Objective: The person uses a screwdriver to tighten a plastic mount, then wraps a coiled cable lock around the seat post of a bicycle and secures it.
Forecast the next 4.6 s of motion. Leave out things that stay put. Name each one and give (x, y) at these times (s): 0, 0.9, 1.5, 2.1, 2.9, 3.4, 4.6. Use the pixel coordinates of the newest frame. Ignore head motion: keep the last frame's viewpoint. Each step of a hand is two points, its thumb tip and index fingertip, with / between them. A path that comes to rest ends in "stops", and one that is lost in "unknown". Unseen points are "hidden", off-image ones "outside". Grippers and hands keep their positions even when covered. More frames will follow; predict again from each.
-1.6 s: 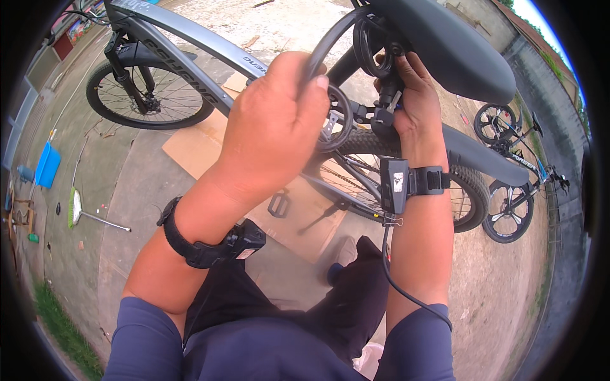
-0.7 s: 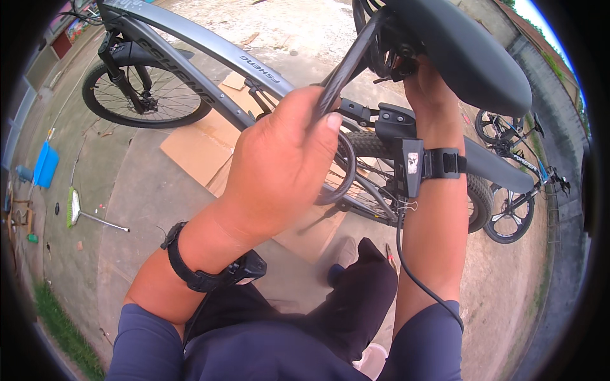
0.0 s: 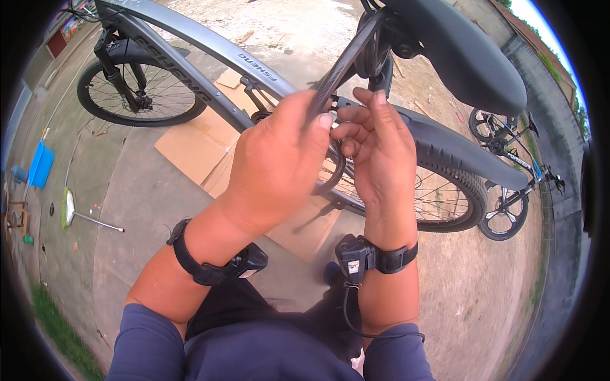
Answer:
black coiled cable lock with keys: (347, 59) (364, 78) (372, 85) (381, 96) (383, 81) (384, 72) (354, 56)
left hand: (327, 121)/(320, 102) (297, 190)/(295, 171) (297, 204)/(294, 184) (295, 224)/(294, 207) (309, 197)/(316, 172) (392, 65)/(365, 61) (352, 98)/(343, 64)
right hand: (378, 95)/(357, 97) (421, 36)/(403, 17) (420, 61)/(409, 45) (395, 80)/(377, 67) (400, 64)/(384, 53) (392, 72)/(394, 53) (408, 62)/(412, 46)

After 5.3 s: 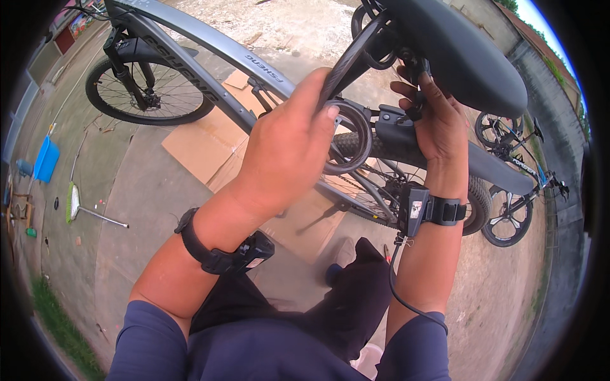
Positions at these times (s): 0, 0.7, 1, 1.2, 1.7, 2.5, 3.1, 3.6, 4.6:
black coiled cable lock with keys: (351, 59) (360, 75) (373, 82) (367, 79) (376, 85) (382, 93) (358, 87) (352, 88) (346, 97)
left hand: (332, 113)/(326, 79) (337, 144)/(333, 104) (340, 161)/(338, 119) (339, 158)/(338, 114) (327, 188)/(326, 148) (304, 198)/(302, 163) (328, 170)/(328, 151) (345, 172)/(353, 148) (318, 192)/(314, 179)
right hand: (425, 73)/(415, 56) (425, 42)/(418, 30) (409, 22)/(394, 10) (408, 59)/(389, 50) (421, 38)/(410, 24) (425, 49)/(416, 37) (396, 73)/(388, 57) (396, 79)/(390, 67) (463, 86)/(457, 65)

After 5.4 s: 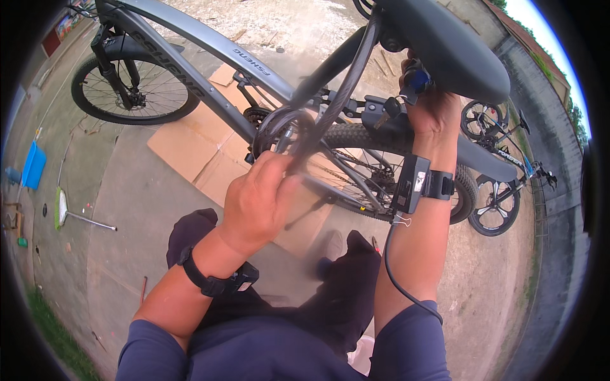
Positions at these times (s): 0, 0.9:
black coiled cable lock with keys: (343, 95) (371, 104)
left hand: (298, 176)/(292, 164) (321, 171)/(317, 155)
right hand: (444, 58)/(426, 43) (466, 71)/(430, 45)

